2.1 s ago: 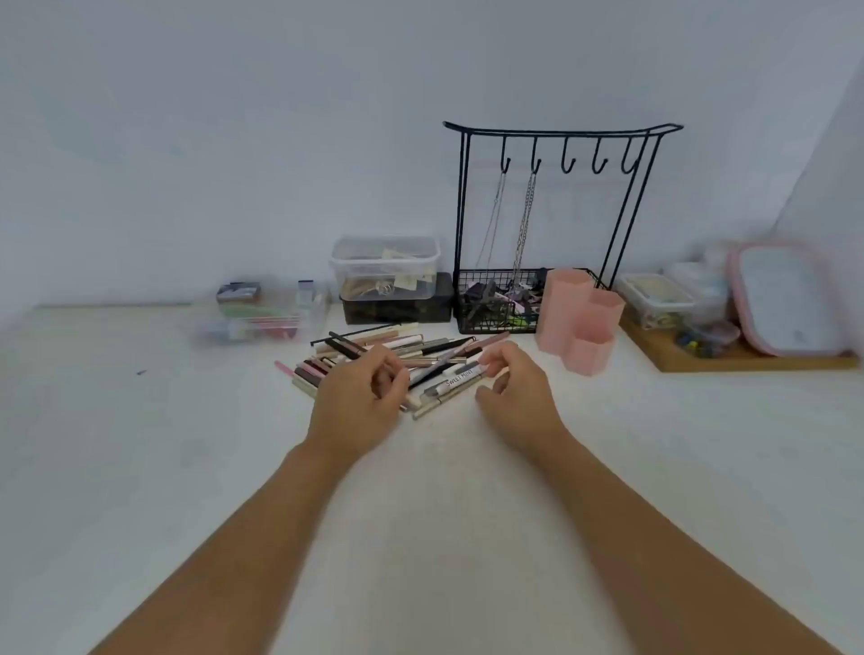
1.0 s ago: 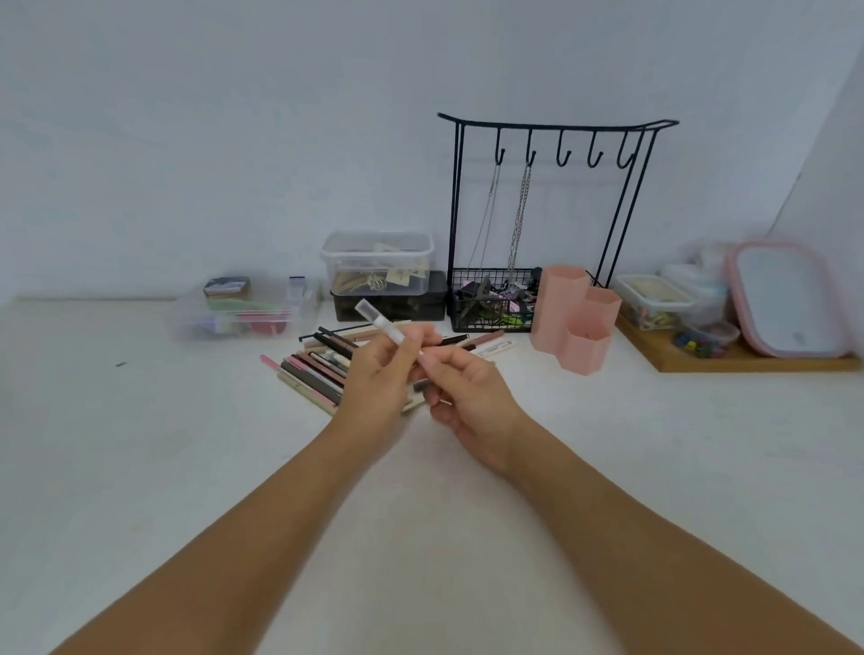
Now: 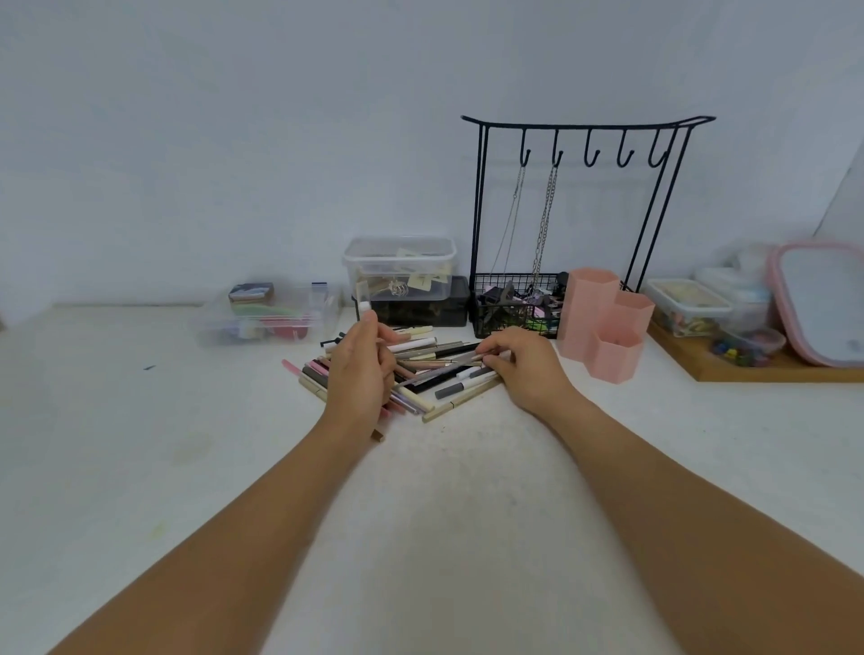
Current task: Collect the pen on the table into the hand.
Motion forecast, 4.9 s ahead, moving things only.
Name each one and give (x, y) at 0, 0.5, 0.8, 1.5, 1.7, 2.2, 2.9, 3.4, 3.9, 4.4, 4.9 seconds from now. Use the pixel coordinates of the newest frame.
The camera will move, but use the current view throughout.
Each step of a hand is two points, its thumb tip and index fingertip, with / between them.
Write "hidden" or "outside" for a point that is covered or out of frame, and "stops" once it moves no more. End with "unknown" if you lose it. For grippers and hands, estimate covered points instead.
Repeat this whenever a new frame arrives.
bunch of assorted pens: hidden hidden (433, 353) (391, 333) (393, 331) (402, 343) (408, 344) (394, 328) (399, 344) (407, 340) (409, 339)
white pen with clear cap: (366, 317) (397, 331) hidden hidden hidden hidden hidden hidden hidden hidden hidden
slim silver pen: (452, 362) (472, 317) (438, 316) hidden hidden hidden hidden hidden hidden hidden hidden
white pen with grey cap: (466, 385) (466, 385) (466, 385) (466, 385) (460, 374) (424, 318) (411, 325) hidden hidden hidden hidden
white pen with grey cap: hidden (505, 364) (505, 364) (505, 364) (505, 364) (505, 364) (505, 364) (505, 364) (439, 302) (426, 327) (415, 330)
left hand: (368, 313)/(396, 344) (385, 304)/(431, 340) (456, 341)/(452, 366) (400, 310)/(412, 346) (410, 313)/(411, 352) (422, 317)/(443, 348) (437, 326)/(428, 355) (418, 313)/(415, 350) (428, 328)/(456, 348) (418, 316)/(454, 351) (434, 321)/(440, 352)
right hand: (488, 355)/(476, 351) (524, 273)/(510, 273) (443, 288)/(440, 288) (465, 380)/(454, 381) (460, 375)/(456, 376) (427, 302)/(422, 307) (453, 316)/(456, 319) (526, 366)/(514, 363) (437, 321)/(436, 320) (422, 344)/(433, 342) (426, 361)/(424, 354)

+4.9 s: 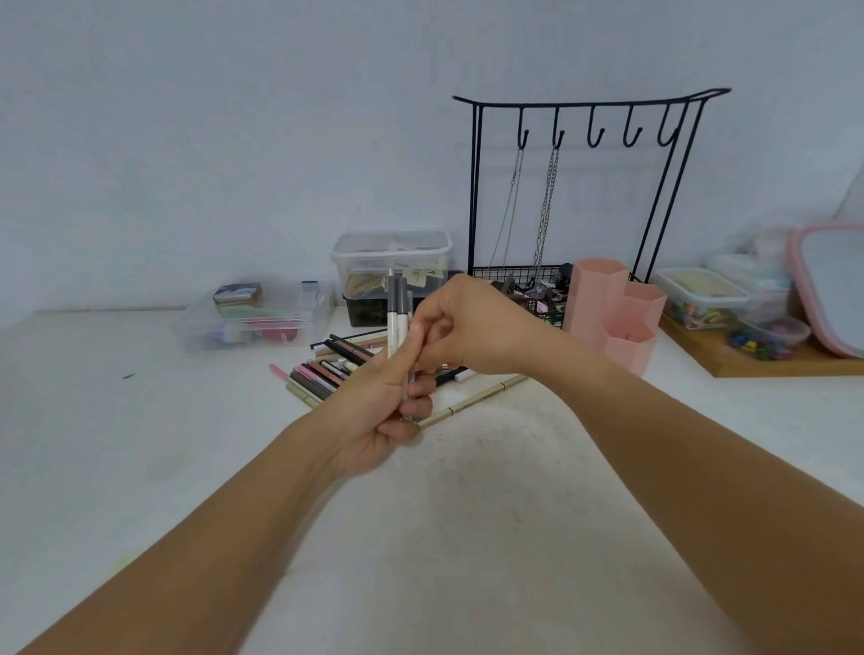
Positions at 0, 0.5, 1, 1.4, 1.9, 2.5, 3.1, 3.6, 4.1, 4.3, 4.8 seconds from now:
bunch of assorted pens: (400, 340) (368, 334) (370, 336) (378, 339) (383, 345) (353, 332) (348, 333) (344, 329) (351, 329) (346, 325) (355, 322)
slim white pen: (488, 364) (490, 364) (473, 317) (420, 283) (393, 338) hidden hidden hidden hidden hidden hidden
gold pen: hidden hidden hidden hidden hidden (442, 353) (450, 326) (365, 278) (343, 311) (339, 304) (365, 293)
left hand: (427, 320)/(435, 354) (409, 322)/(412, 347) (405, 321)/(408, 357) (410, 321)/(426, 344) (394, 312)/(437, 343) (396, 318)/(398, 354) (385, 318)/(398, 345) (383, 306)/(406, 324) (396, 322)/(406, 355) (387, 317)/(404, 359) (394, 306)/(382, 361)
right hand: (419, 364)/(417, 356) (516, 362)/(504, 353) (499, 331)/(492, 330) (417, 309)/(413, 312) (405, 357)/(409, 357) (482, 347)/(480, 333) (499, 302)/(497, 300) (415, 333)/(415, 328) (403, 368)/(411, 355) (471, 340)/(464, 329) (490, 367)/(481, 360)

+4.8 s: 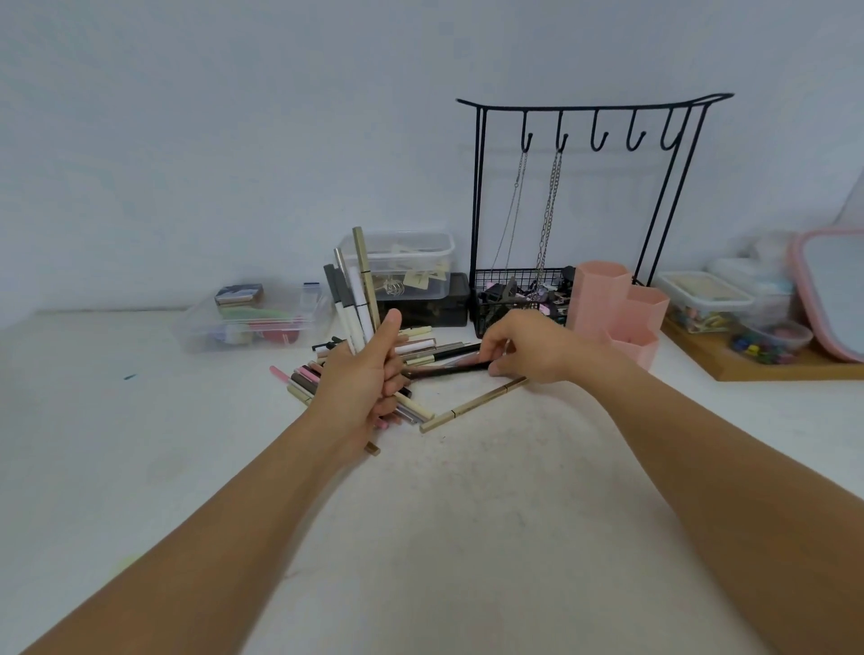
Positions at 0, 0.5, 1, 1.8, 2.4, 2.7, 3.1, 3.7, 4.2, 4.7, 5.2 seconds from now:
bunch of assorted pens: (359, 324) (374, 326) (380, 330) (367, 324) (383, 327) (382, 331) (389, 329) (364, 324) (365, 324) (384, 326) (352, 320)
black pen: (452, 369) (419, 299) (396, 328) hidden hidden hidden hidden hidden hidden hidden hidden
dusty pink pen: hidden hidden hidden (495, 361) (414, 311) (416, 324) (409, 322) hidden hidden hidden hidden
slim silver pen: hidden hidden hidden (461, 358) (461, 358) (461, 358) (457, 363) (453, 368) (460, 287) (402, 317) hidden
left hand: (398, 308)/(385, 362) (412, 309)/(413, 365) (416, 312)/(439, 358) (409, 321)/(386, 365) (419, 312)/(432, 354) (410, 307)/(434, 351) (446, 340)/(430, 358) (416, 323)/(412, 366) (416, 319)/(391, 364) (446, 355)/(431, 355) (402, 310)/(387, 350)
right hand: (492, 369)/(483, 363) (421, 336)/(419, 337) (402, 369)/(411, 359) (498, 361)/(491, 361) (417, 297)/(411, 295) (419, 311)/(414, 308) (409, 318)/(409, 326) (489, 363)/(483, 366) (468, 315)/(466, 322) (406, 339)/(402, 340) (437, 337)/(436, 333)

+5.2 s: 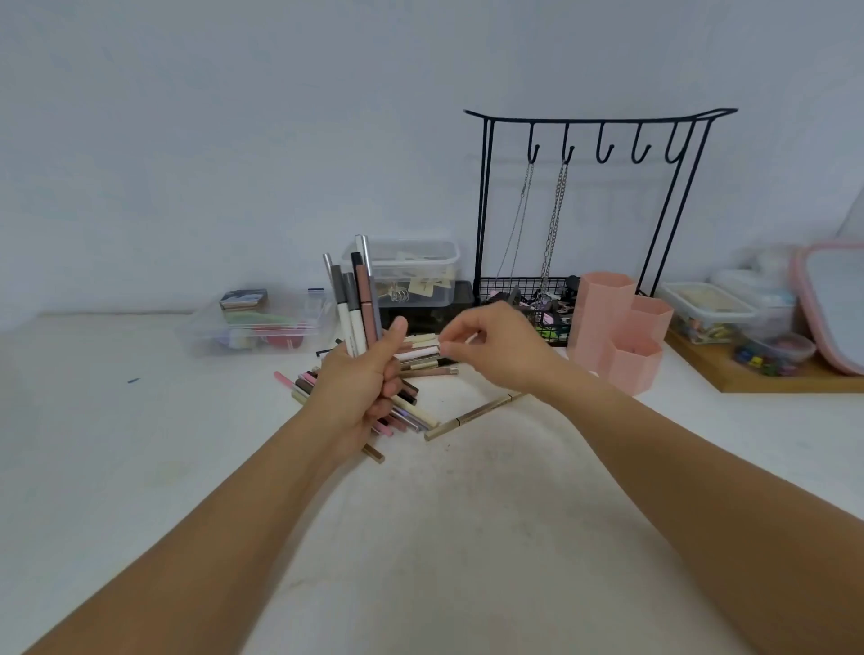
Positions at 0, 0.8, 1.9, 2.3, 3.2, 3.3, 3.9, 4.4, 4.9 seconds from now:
bunch of assorted pens: (359, 327) (352, 328) (361, 330) (363, 327) (378, 330) (385, 331) (363, 323) (353, 323) (370, 323)
slim rose gold pen: (429, 373) (457, 299) (380, 315) hidden hidden hidden hidden hidden hidden
black pen with gold cap: (456, 361) (456, 361) (461, 370) (462, 372) (430, 300) (421, 306) (377, 317) hidden hidden
slim grey pen: hidden (438, 363) (438, 363) (438, 363) (438, 363) (438, 363) (438, 363) (437, 372) (444, 285)
left hand: (408, 317)/(393, 358) (395, 321)/(387, 370) (412, 330)/(415, 375) (413, 324)/(399, 381) (431, 329)/(409, 380) (441, 342)/(419, 377) (417, 334)/(409, 355) (402, 317)/(386, 367) (421, 321)/(398, 377)
right hand: (442, 345)/(441, 341) (497, 299)/(494, 305) (406, 363)/(407, 365) (482, 377)/(473, 366) (425, 325)/(421, 317) (418, 328)/(417, 318) (446, 337)/(439, 331) (477, 370)/(472, 375) (447, 323)/(441, 327)

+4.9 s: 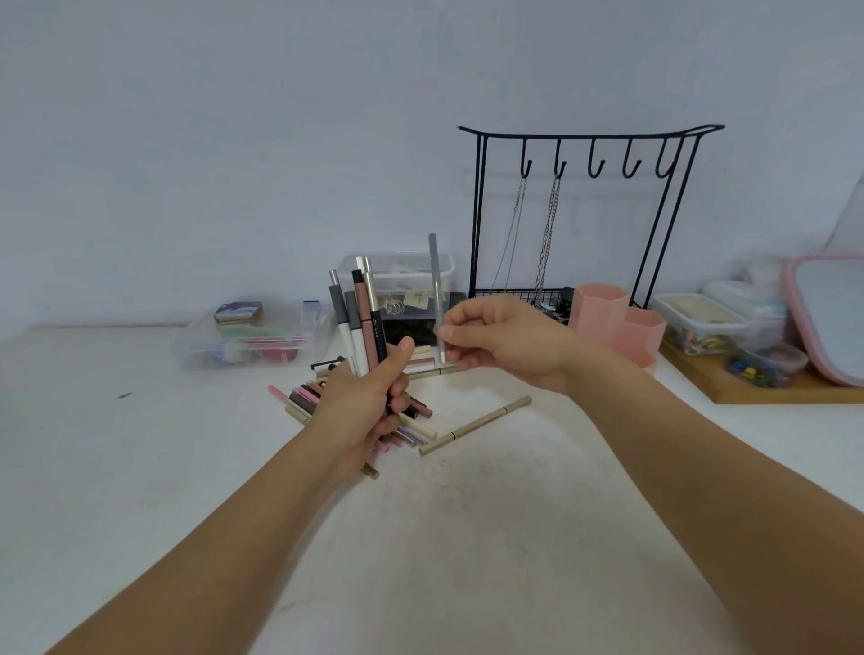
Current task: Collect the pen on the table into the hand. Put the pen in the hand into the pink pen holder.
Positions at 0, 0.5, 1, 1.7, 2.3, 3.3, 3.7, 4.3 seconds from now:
bunch of assorted pens: (365, 338) (390, 347) (364, 337) (346, 341) (359, 336) (435, 357) (567, 382) (689, 308)
slim grey pen: (437, 300) (419, 320) (393, 315) hidden hidden hidden hidden hidden
dusty pink pen: (405, 397) hidden hidden (424, 370) (386, 314) hidden hidden hidden
left hand: (415, 335)/(392, 392) (441, 365)/(442, 377) (417, 338)/(407, 374) (387, 350)/(389, 347) (401, 325)/(404, 368) (456, 419)/(460, 411) (533, 444)/(506, 390) (556, 385)/(569, 373)
right hand: (441, 337)/(436, 341) (421, 370)/(421, 370) (433, 351)/(429, 348) (452, 373)/(453, 376) (411, 376)/(399, 370) (401, 352)/(403, 365) (534, 356)/(540, 359) (654, 293)/(660, 299)

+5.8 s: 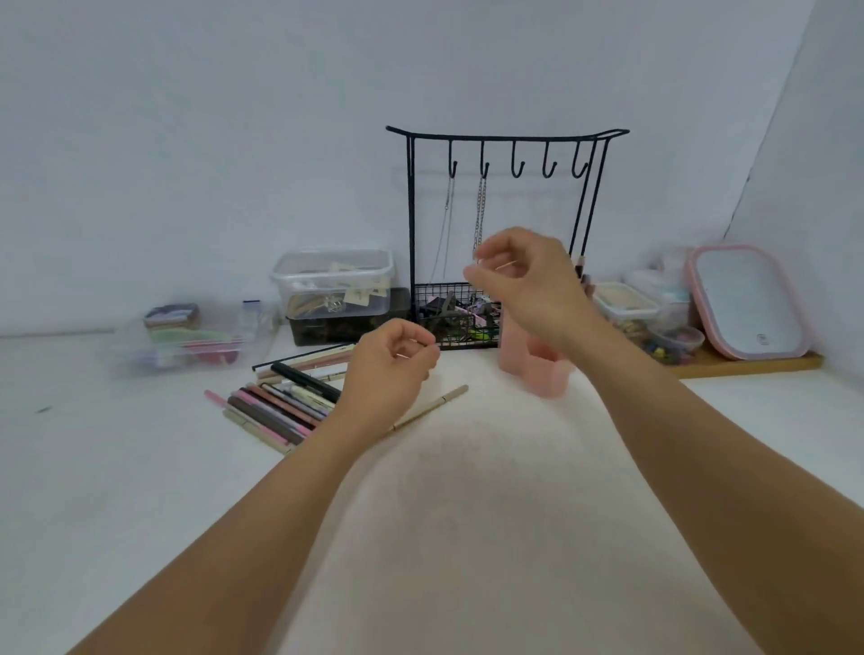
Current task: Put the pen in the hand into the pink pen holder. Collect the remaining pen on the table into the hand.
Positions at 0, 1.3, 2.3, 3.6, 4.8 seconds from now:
dark green pencil: (311, 381) (323, 364) (251, 315) (264, 309) (251, 315)
black pen: (306, 384) (306, 384) (306, 384) (261, 322) (233, 327)
slim silver pen: hidden (326, 420) (326, 420) (326, 420) (309, 313)
left hand: (432, 345)/(433, 342) (310, 386)/(305, 395) (268, 337)/(302, 348) (291, 328)/(311, 336) (281, 337)/(288, 352)
right hand: (470, 269)/(480, 258) (350, 391)/(367, 393) (328, 351)/(329, 353) (295, 383)/(290, 372) (316, 350)/(318, 353)

